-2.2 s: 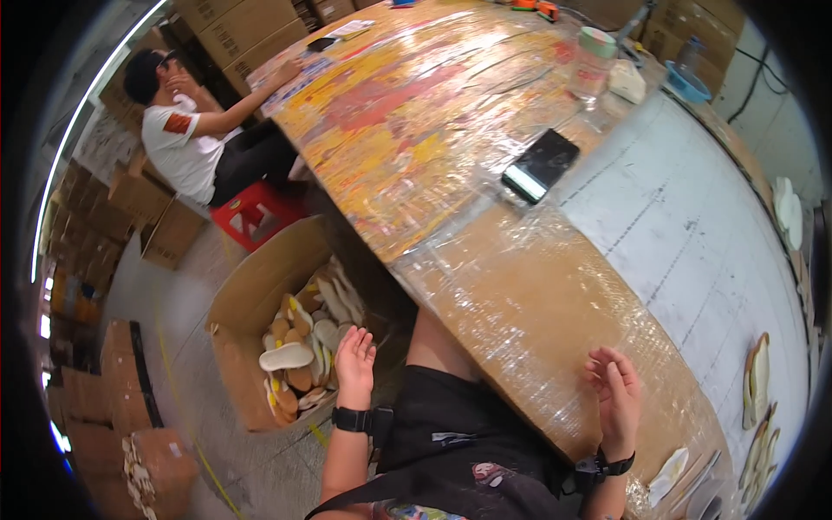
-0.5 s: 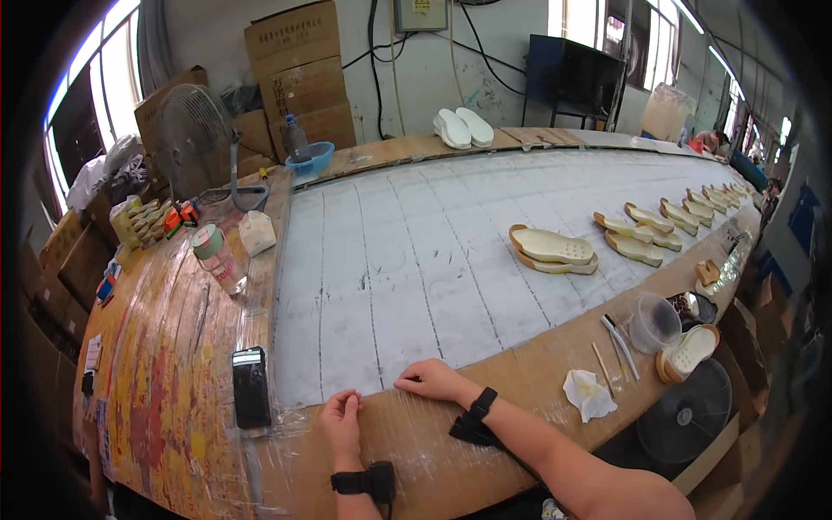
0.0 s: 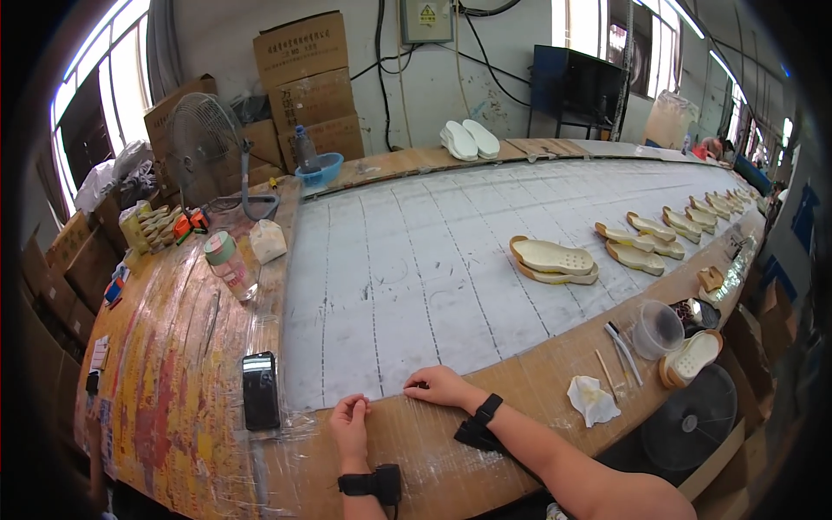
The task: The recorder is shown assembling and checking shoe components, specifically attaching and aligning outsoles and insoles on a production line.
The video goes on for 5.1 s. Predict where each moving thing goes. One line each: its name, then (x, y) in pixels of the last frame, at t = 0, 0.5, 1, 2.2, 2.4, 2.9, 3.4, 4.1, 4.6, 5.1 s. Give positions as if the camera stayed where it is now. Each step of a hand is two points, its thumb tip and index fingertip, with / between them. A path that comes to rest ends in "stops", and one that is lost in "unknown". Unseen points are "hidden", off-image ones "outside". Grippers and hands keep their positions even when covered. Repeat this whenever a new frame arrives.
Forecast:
pair of cream and tan shoe soles: (554, 260) (554, 260) (554, 260) (554, 260) (554, 260) (542, 266) (468, 313) (410, 439) (393, 438) (390, 451)
left hand: (361, 401)/(363, 396) (363, 401)/(364, 396) (364, 402)/(366, 397) (372, 402)/(374, 397) (372, 404)/(373, 400) (363, 404)/(364, 399) (421, 399)/(411, 383) (474, 459)/(419, 440) (400, 450)/(387, 433) (395, 478)/(405, 446)
right hand: (408, 392)/(409, 388) (412, 393)/(410, 386) (414, 396)/(410, 388) (463, 321)/(460, 321) (572, 252)/(575, 258) (583, 262)/(590, 263) (522, 335)/(506, 334) (493, 465)/(466, 457) (453, 500)/(466, 417) outside/(461, 464)

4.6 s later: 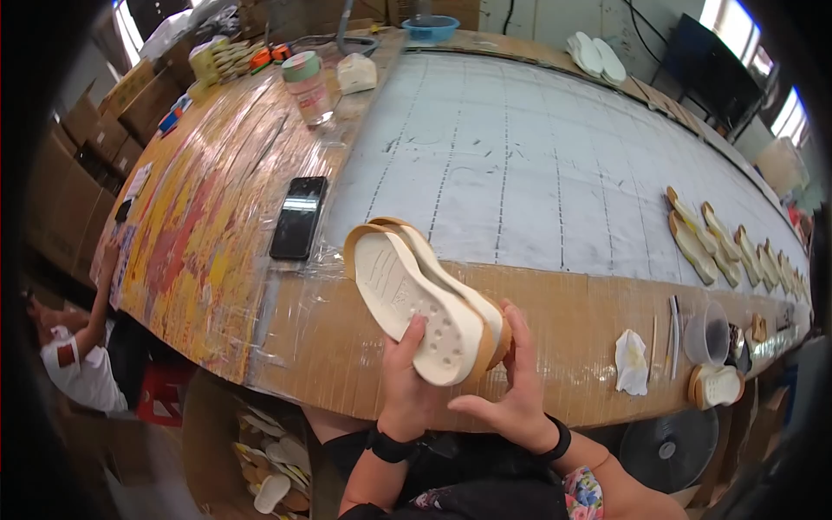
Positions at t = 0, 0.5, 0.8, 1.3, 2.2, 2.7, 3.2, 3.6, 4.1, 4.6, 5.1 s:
pair of cream and tan shoe soles: (424, 302) (412, 315) (432, 319) (413, 316) (416, 325) (236, 425) hidden hidden hidden hidden hidden
left hand: (423, 320)/(416, 297) (404, 350)/(428, 318) (409, 334)/(432, 316) (404, 333)/(415, 313) (430, 335)/(396, 297) (235, 448)/(224, 437) (255, 444)/(252, 437) (351, 282)/(348, 266) (399, 270)/(407, 269) (399, 269)/(405, 266) (363, 270)/(386, 287)
right hand: (452, 400)/(508, 311) (447, 442)/(481, 363) (459, 419)/(486, 339) (469, 390)/(478, 333) (501, 262)/(497, 254) (505, 254)/(499, 248) (507, 258)/(502, 253) (486, 265)/(485, 257) (470, 264)/(467, 258) (477, 251)/(472, 245) (678, 234)/(682, 245)

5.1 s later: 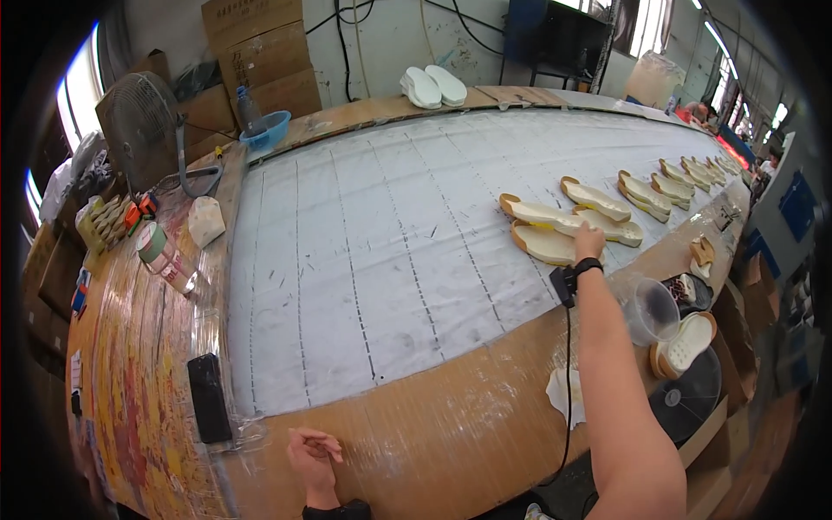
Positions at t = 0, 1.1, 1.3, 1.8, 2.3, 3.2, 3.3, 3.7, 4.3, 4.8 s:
cream and tan shoe sole: (542, 216) (509, 225) (457, 240) (385, 414) (415, 432) (422, 448) (421, 452) (388, 448) (423, 447) (435, 457)
cream and tan shoe sole: (543, 244) (512, 252) (451, 268) (372, 449) (397, 459) (401, 459) (399, 460) (361, 472) (391, 463) (364, 450)
left hand: (289, 431)/(318, 436) (320, 413)/(331, 404) (360, 421)/(357, 403) (394, 482)/(366, 444) (431, 502)/(383, 460) (445, 507)/(380, 465) (441, 508)/(378, 464) (418, 500)/(352, 464) (429, 501)/(372, 471) (407, 500)/(400, 484)
right hand: (586, 223)/(594, 230) (536, 246)/(538, 244) (485, 272)/(475, 272) (452, 465)/(431, 434) (419, 465)/(414, 409) (427, 490)/(411, 430) (425, 492)/(407, 431) (414, 471)/(398, 417) (407, 482)/(412, 394) (425, 495)/(433, 403)

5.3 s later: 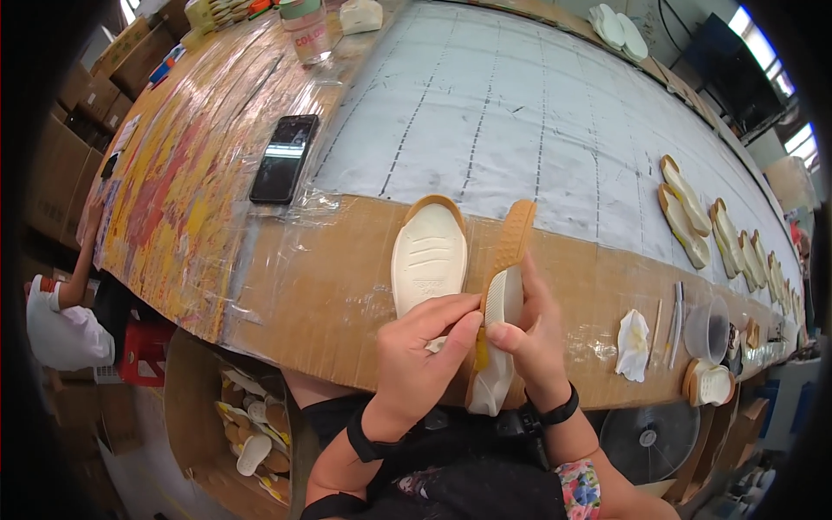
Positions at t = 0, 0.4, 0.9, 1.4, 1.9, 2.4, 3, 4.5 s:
cream and tan shoe sole: (501, 305) (505, 305) (495, 299) (511, 302) (504, 309) (509, 310) (447, 298) (776, 309)
thin pen-like tool: (671, 330) (671, 330) (667, 331) (662, 332) (658, 333) (531, 364) (555, 416) hidden
left hand: (470, 322)/(472, 301) (480, 324)/(484, 300) (475, 311)/(469, 284) (489, 335)/(473, 278) (471, 331)/(443, 270) (466, 357)/(433, 286) (399, 314)/(408, 267) (484, 349)/(487, 301)
right hand: (490, 329)/(520, 249) (496, 339)/(510, 256) (486, 309)/(501, 250) (671, 317)/(672, 312) (645, 327)/(650, 313) (505, 388)/(508, 337) (498, 424)/(521, 353) (768, 445)/(775, 419)

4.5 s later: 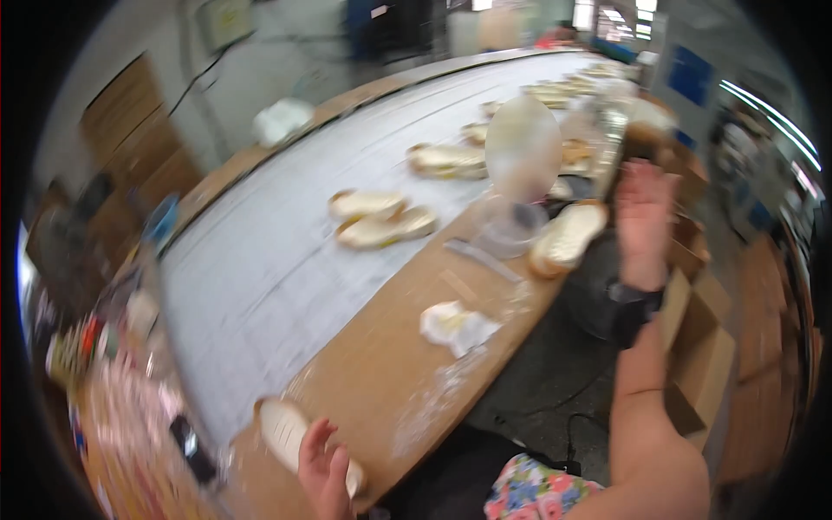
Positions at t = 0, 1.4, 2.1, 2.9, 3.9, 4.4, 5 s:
cream and tan shoe sole: (294, 439) (294, 439) (294, 439) (294, 439) (294, 439) (294, 439) (319, 461)
pair of cream and tan shoe soles: (380, 218) (387, 230) (271, 419) (292, 445) (279, 453) (260, 480) (297, 485)
thin pen-like tool: hidden hidden hidden (365, 426) (356, 435) (379, 453) (358, 465)
left hand: (340, 447)/(321, 422) (327, 463)/(306, 452) (306, 434)/(271, 417) (340, 462)/(297, 444) (283, 477)/(276, 448) (272, 490)/(277, 456) (297, 496)/(303, 475)
right hand: (666, 188)/(641, 174) (430, 207)/(430, 200) (360, 398)/(347, 387) (353, 459)/(327, 396) (349, 488)/(315, 391) (376, 488)/(342, 458) (343, 482)/(320, 448)

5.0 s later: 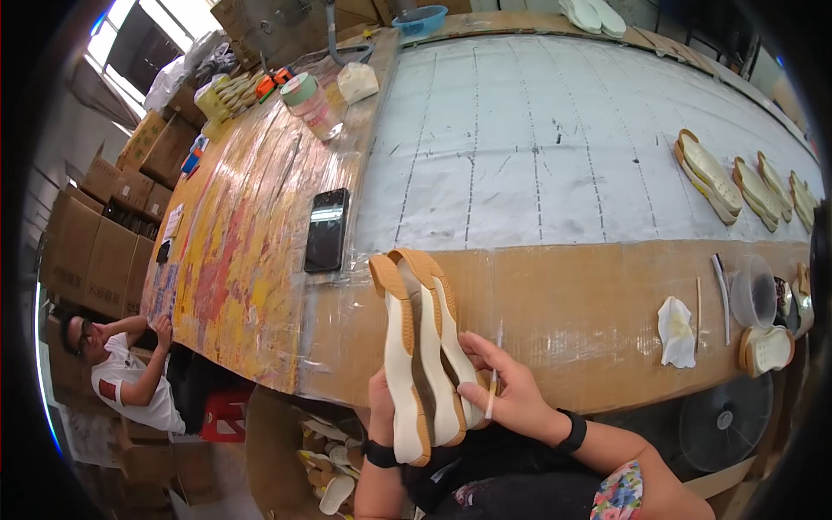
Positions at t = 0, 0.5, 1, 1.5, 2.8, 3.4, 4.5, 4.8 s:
cream and tan shoe sole: (458, 348) (474, 345) (469, 355) (464, 364) hidden hidden hidden hidden
pair of cream and tan shoe soles: (416, 357) (414, 367) (454, 357) (502, 361) (372, 404) outside hidden hidden
thin pen-like tool: (494, 382) (522, 391) (538, 381) hidden (463, 416) (455, 394) (511, 248) (519, 224)
left hand: (397, 359)/(420, 342) (408, 390)/(424, 368) (422, 363)/(425, 327) (442, 371)/(442, 347) (370, 424)/(372, 394) (329, 505)/(333, 506) (436, 248)/(437, 243) (447, 250)/(448, 246)
right hand: (465, 387)/(470, 337) (486, 419)/(489, 344) (504, 396)/(500, 337) (534, 357)/(511, 350) (438, 431)/(428, 366) (423, 390)/(418, 376) (514, 204)/(510, 204) (504, 215)/(504, 217)

